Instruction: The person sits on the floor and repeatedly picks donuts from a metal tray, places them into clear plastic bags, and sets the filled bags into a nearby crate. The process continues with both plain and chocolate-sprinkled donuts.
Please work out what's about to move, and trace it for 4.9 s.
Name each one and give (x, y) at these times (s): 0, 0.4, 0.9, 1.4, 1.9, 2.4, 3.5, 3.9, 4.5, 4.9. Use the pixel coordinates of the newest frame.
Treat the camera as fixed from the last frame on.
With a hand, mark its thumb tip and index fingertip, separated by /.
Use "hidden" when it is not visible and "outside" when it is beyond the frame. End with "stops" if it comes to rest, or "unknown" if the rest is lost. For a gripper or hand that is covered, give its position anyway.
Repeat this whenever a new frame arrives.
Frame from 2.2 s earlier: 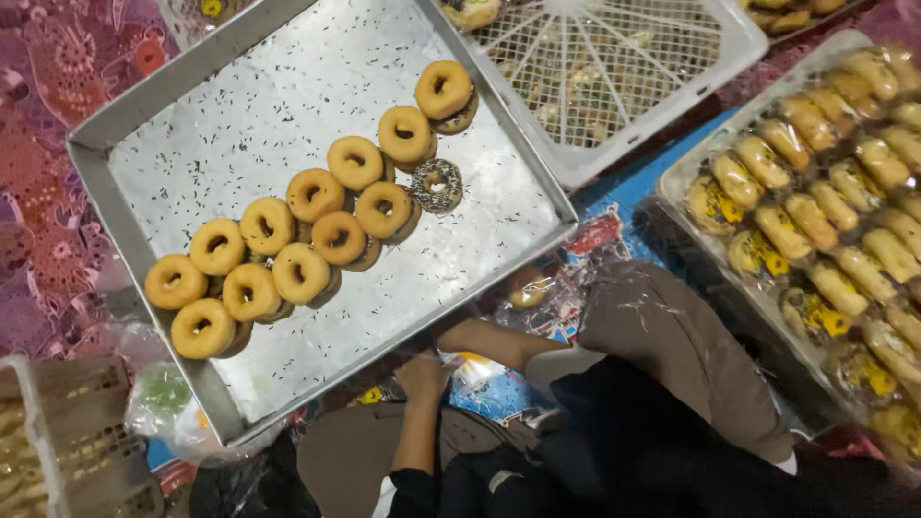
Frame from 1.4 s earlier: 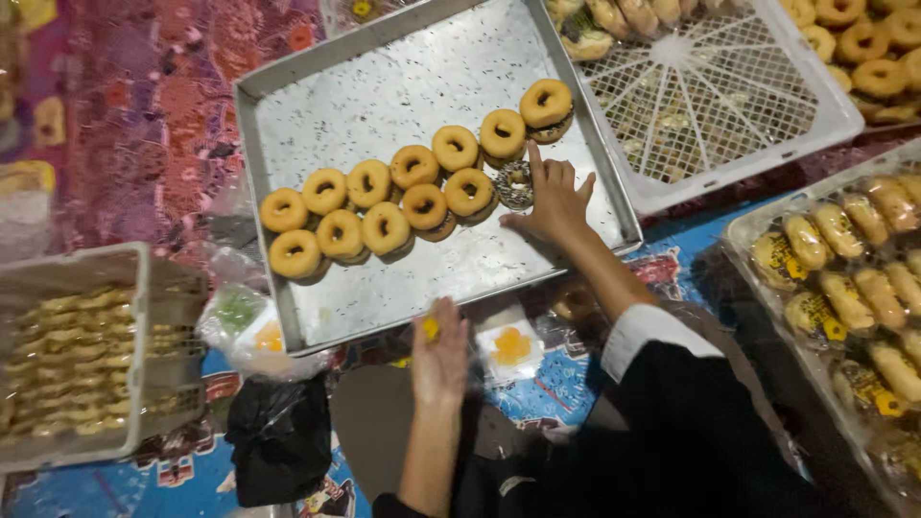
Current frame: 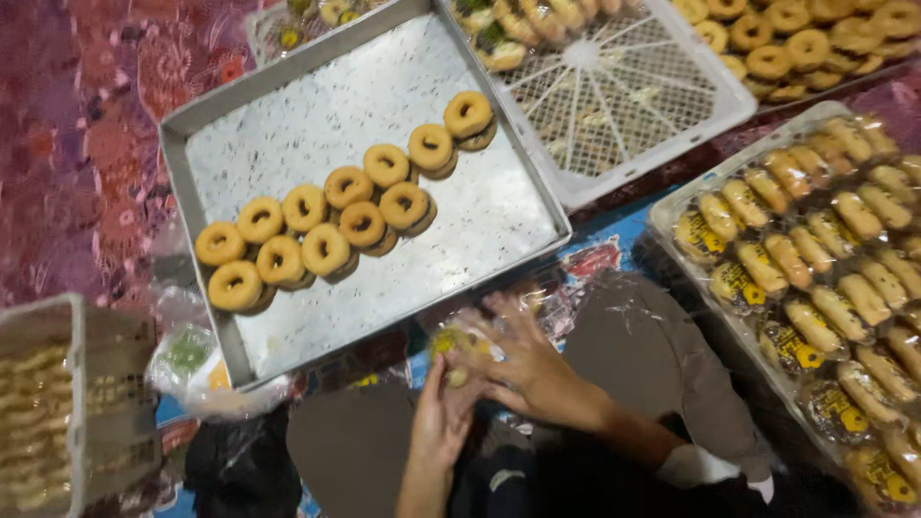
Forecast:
chocolate-sprinkled donut: (465, 360) (522, 418) (520, 446) (520, 472) (467, 455) (402, 472) (551, 328) hidden hidden hidden
clear plastic bag with yellow label: (463, 350) (505, 418) (498, 449) (502, 480) (451, 455) (398, 469) (561, 287) hidden hidden hidden
left hand: (437, 361)/(461, 351) (487, 388)/(504, 388) (501, 433)/(493, 427) (481, 437)/(491, 423) (388, 461)/(425, 427) (401, 497)/(388, 490) (532, 365)/(525, 339) (500, 385)/(498, 367) (440, 370)/(435, 354) (470, 378)/(443, 359)
right hand: (495, 359)/(483, 341) (515, 398)/(493, 374) (508, 426)/(494, 400) (496, 438)/(492, 419) (447, 482)/(440, 468) (409, 447)/(415, 447) (562, 292)/(545, 273) (649, 353)/(644, 321) (604, 343)/(595, 322) (446, 337)/(448, 328)

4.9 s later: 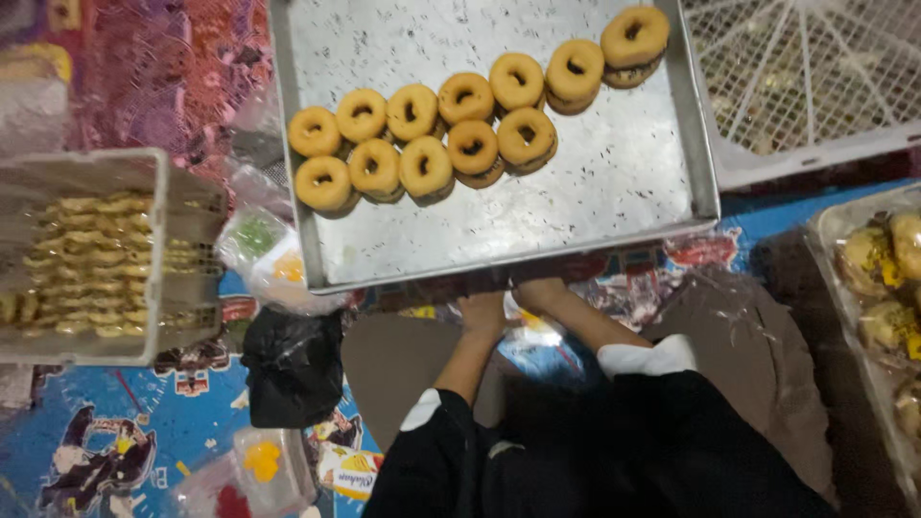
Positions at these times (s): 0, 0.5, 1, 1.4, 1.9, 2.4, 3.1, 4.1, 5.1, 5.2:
chocolate-sprinkled donut: (525, 135) (525, 135) (525, 136) (535, 270) (511, 241) (487, 312) (456, 406) (605, 272) (615, 280) (615, 280)
clear plastic bag with yellow label: hidden (506, 295) (441, 251) (481, 206) (517, 243) (559, 385) (459, 402) (606, 271) (615, 280) (615, 280)
chocolate-sprinkled donut: hidden hidden hidden (529, 137) (529, 137) (529, 137) (529, 137) (529, 137) (530, 137) (541, 163)
left hand: (525, 328)/(500, 300) (486, 296)/(487, 283) (416, 247)/(451, 228) (475, 196)/(495, 173) (518, 252)/(530, 236) (546, 398)/(555, 378) (416, 416)/(426, 413) (517, 324)/(497, 297) (412, 291)/(444, 264) (420, 278)/(454, 251)
right hand: (511, 282)/(513, 272) (525, 374)/(508, 329) (548, 156)/(543, 145) (572, 257)/(549, 246) (550, 282)/(587, 211) (586, 391)/(562, 366) (480, 392)/(474, 390) (593, 264)/(603, 243) (511, 170)/(554, 79) (522, 197)/(570, 100)

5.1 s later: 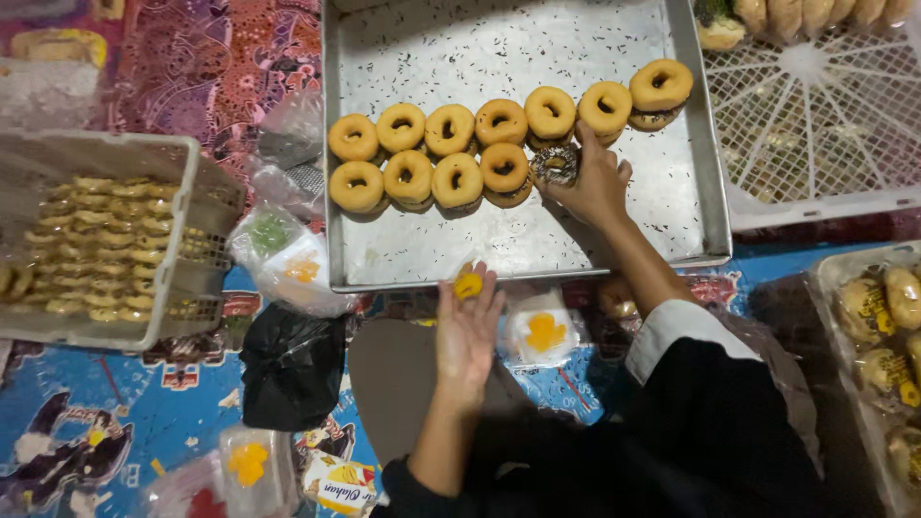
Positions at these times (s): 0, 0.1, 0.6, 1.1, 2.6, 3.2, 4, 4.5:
chocolate-sprinkled donut: (555, 164) (568, 185) (613, 362) (620, 348) (539, 443) (599, 309) (635, 303) (635, 303)
clear plastic bag with yellow label: (468, 286) (482, 276) (549, 319) (610, 358) (542, 453) (600, 309) (635, 303) (635, 303)
golden-brown donut: (504, 167) (504, 167) (504, 167) (504, 167) (504, 167) (504, 167) (504, 167) (548, 192)
clear plastic bag with yellow label: hidden hidden hidden hidden hidden hidden (510, 305) (451, 277)
left hand: (440, 287)/(469, 267) (450, 275)/(482, 256) (505, 293)/(526, 282) (590, 331)/(594, 310) (507, 408)/(521, 401) (535, 388)/(516, 349) (484, 317)/(517, 322) (435, 276)/(469, 258)
right hand: (539, 189)/(586, 113) (552, 210)/(603, 128) (613, 394)/(719, 334) (612, 387)/(725, 334) (549, 407)/(539, 402) (608, 306)/(616, 303) (526, 366)/(510, 327) (548, 207)/(556, 193)

